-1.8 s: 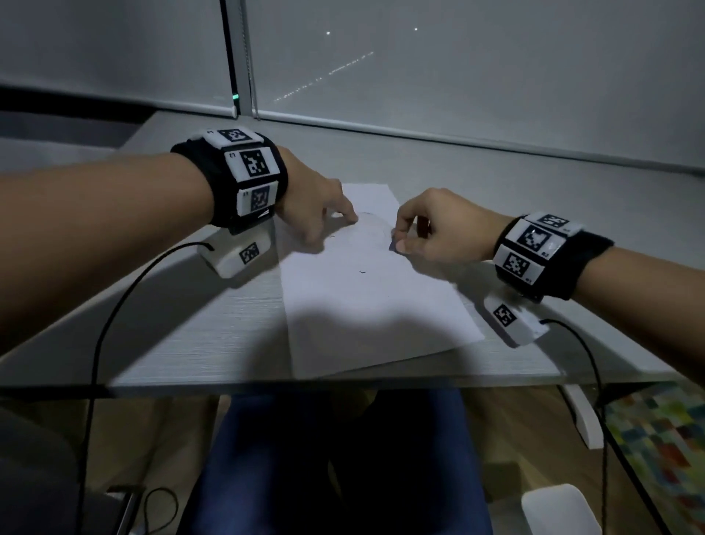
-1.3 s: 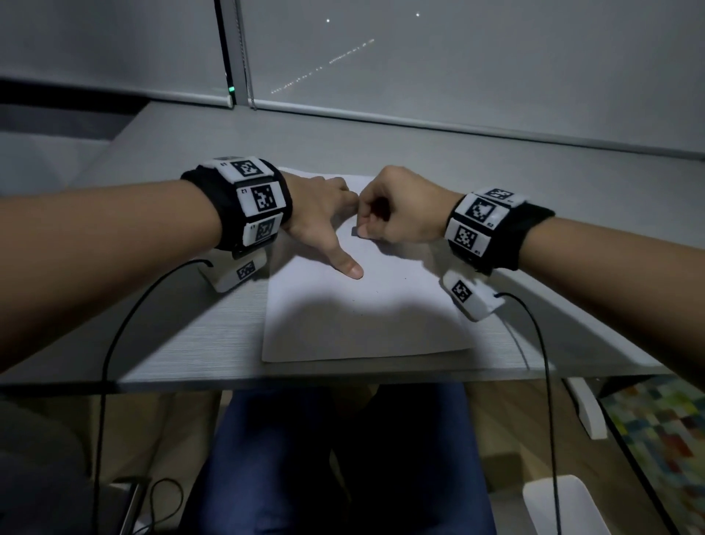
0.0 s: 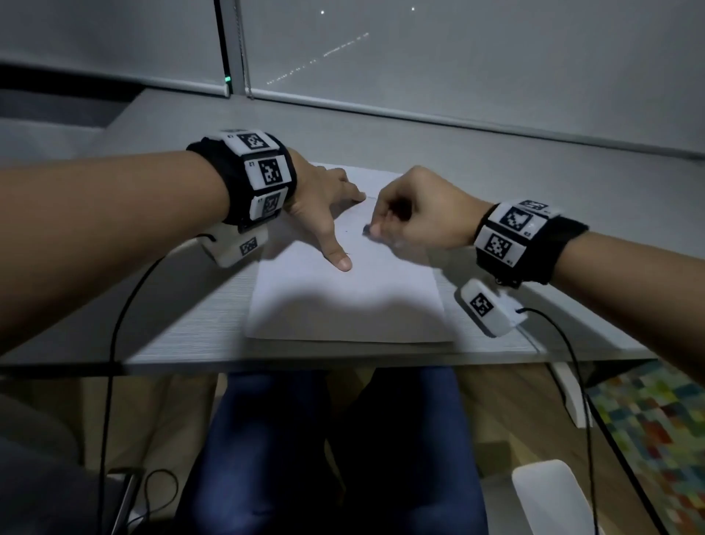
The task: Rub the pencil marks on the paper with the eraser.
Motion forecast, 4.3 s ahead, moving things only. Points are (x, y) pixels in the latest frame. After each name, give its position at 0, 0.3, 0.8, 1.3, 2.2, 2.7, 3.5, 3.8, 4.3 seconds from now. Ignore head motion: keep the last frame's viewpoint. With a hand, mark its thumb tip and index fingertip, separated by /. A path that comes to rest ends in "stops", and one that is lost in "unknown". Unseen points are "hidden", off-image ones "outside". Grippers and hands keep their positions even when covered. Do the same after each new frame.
white sheet of paper: (350, 248) (347, 247) (339, 247) stops
small gray eraser: (368, 229) (381, 223) (369, 220) (363, 233) (375, 234) (374, 242) (387, 207) (386, 233) (385, 232)
left hand: (360, 273)/(360, 197) (391, 259)/(367, 196) (380, 263)/(374, 213) (378, 268)/(372, 215) (385, 273)/(382, 216) (388, 274)/(383, 217) (389, 273)/(386, 205) (390, 276)/(395, 207) (391, 274)/(395, 208)
right hand: (375, 229)/(383, 232) (383, 222)/(390, 224) (378, 219)/(383, 223) (374, 228)/(376, 234) (383, 232)/(389, 237) (383, 240)/(387, 242) (390, 209)/(399, 212) (393, 232)/(399, 233) (391, 230)/(399, 230)

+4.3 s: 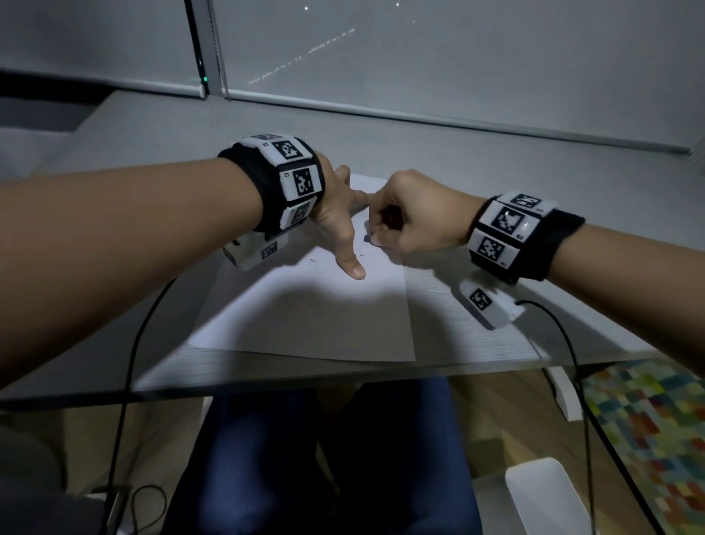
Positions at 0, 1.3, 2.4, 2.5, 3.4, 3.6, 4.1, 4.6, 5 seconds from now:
white sheet of paper: (315, 261) (285, 278) (285, 280) (285, 280) (285, 280) (285, 280) (285, 280) (278, 250) (280, 250)
small gray eraser: (369, 238) (378, 226) (337, 251) (338, 237) (349, 252) (355, 235) (362, 243) (370, 221) (355, 221)
left hand: (375, 283)/(379, 212) (353, 267)/(350, 204) (350, 284)/(350, 247) (350, 282)/(354, 235) (350, 286)/(365, 251) (348, 280)/(364, 233) (352, 282)/(374, 227) (357, 259)/(367, 202) (357, 278)/(360, 218)
right hand: (375, 237)/(383, 236) (384, 222)/(390, 224) (345, 249)/(350, 253) (344, 234)/(354, 239) (354, 251)/(364, 252) (362, 236)/(369, 239) (367, 245)/(374, 247) (375, 221)/(382, 222) (363, 221)/(365, 224)

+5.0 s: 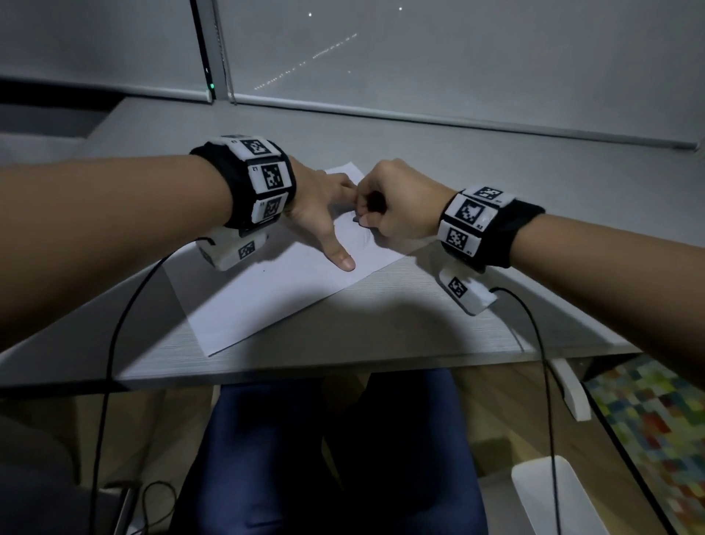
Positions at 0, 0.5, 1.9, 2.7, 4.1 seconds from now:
white sheet of paper: (284, 246) (282, 246) (282, 246) (282, 246) (289, 230)
small gray eraser: (357, 218) (357, 205) (355, 236) (357, 243) (373, 203)
left hand: (359, 272)/(363, 215) (358, 270)/(360, 200) (358, 276)/(369, 230) (354, 277)/(375, 238) (315, 275)/(366, 201)
right hand: (365, 218)/(367, 220) (365, 204)/(370, 209) (363, 235)/(369, 238) (370, 245)/(372, 247) (382, 203)/(383, 203)

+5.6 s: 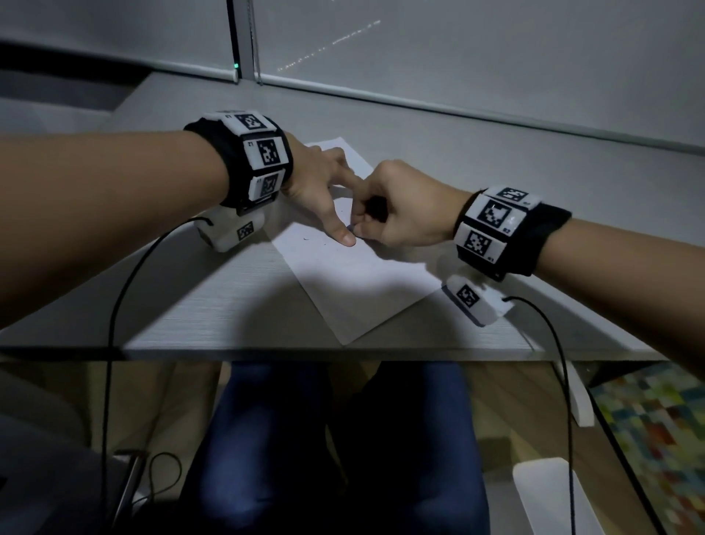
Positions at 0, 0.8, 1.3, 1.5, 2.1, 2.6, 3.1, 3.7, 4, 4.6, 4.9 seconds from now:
white sheet of paper: (342, 232) (341, 231) (341, 231) (341, 231) (363, 203) (362, 198) stops
small gray eraser: (351, 228) (356, 230) (366, 240) (364, 220) (391, 212) (365, 211) (365, 214) (372, 227) (378, 207) (381, 213) (389, 199)
left hand: (357, 254)/(367, 224) (360, 254)/(369, 216) (360, 250)/(374, 201) (357, 247)/(372, 197) (354, 215)/(363, 192) (366, 254)/(370, 206) (364, 255)/(374, 198) (369, 260)/(380, 201) (372, 262)/(381, 199) (366, 259)/(382, 188) (362, 257)/(387, 187)
right hand: (362, 223)/(364, 229) (368, 225)/(370, 231) (373, 237)/(379, 239) (372, 217)/(377, 223) (401, 209)/(404, 215) (374, 210)/(376, 213) (373, 213)/(378, 218) (381, 226)/(386, 229) (388, 206)/(393, 213) (391, 213)/(396, 217) (398, 197)/(402, 203)

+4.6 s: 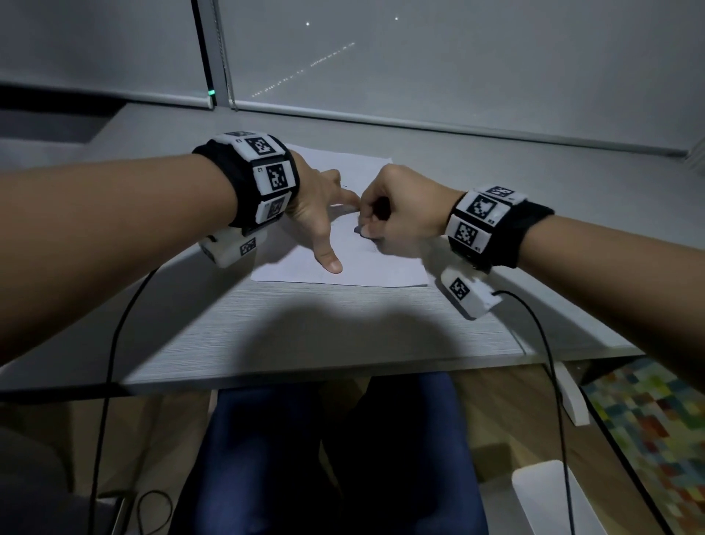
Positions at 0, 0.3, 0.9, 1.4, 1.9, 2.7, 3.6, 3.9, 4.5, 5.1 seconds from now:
white sheet of paper: (337, 214) (337, 214) (337, 214) (337, 214) (337, 214) (337, 214) (320, 242) (323, 240) (328, 244) (328, 244)
small gray eraser: (358, 229) (366, 215) (364, 234) (367, 234) (369, 228) (374, 254) (402, 231) (399, 214) (385, 226) (390, 215)
left hand: (345, 276)/(358, 205) (341, 275)/(363, 204) (343, 275)/(367, 206) (344, 275)/(368, 205) (342, 273)/(366, 205) (342, 275)/(369, 204) (323, 233)/(309, 217) (369, 254)/(369, 204) (375, 260)/(392, 207) (375, 259)/(394, 203)
right hand: (368, 229)/(373, 233) (374, 212)/(378, 218) (374, 228)/(379, 233) (377, 231)/(381, 236) (380, 221)/(383, 230) (384, 250)/(386, 254) (409, 227)/(414, 228) (410, 212)/(411, 215) (391, 224)/(396, 227) (397, 212)/(403, 219)

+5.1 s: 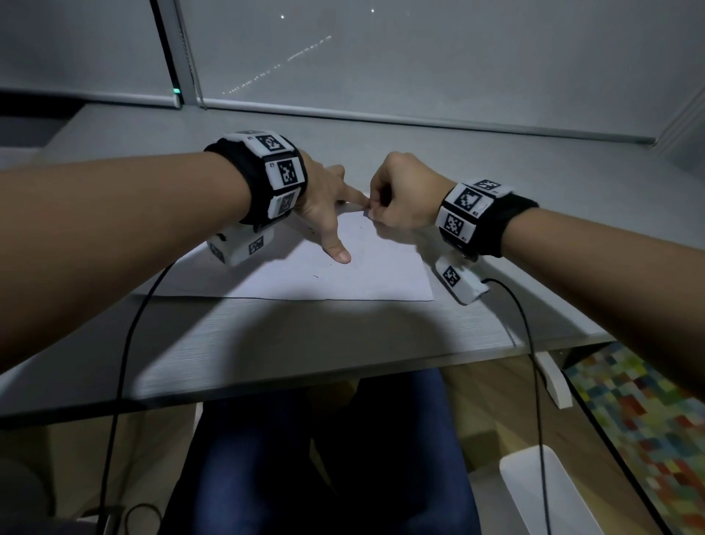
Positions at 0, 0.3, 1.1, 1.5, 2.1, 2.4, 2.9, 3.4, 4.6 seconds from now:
white sheet of paper: (304, 246) (304, 246) (304, 246) (304, 246) (306, 229) (305, 230) (305, 230) (305, 230) (321, 223)
small gray eraser: (367, 213) (365, 217) (358, 225) (357, 255) (371, 218) (359, 232) (359, 229) (380, 227) (333, 216)
left hand: (352, 259)/(370, 200) (354, 261)/(373, 202) (354, 261)/(368, 205) (356, 261)/(369, 209) (364, 260)/(371, 213) (364, 259)/(368, 210) (363, 259)/(371, 208) (364, 254)/(371, 199) (312, 281)/(321, 205)
right hand: (374, 210)/(380, 216) (372, 214)/(379, 220) (362, 221)/(370, 226) (367, 249)/(372, 250) (374, 214)/(382, 220) (366, 228)/(375, 234) (365, 224)/(377, 230) (385, 222)/(393, 226) (339, 214)/(346, 218)

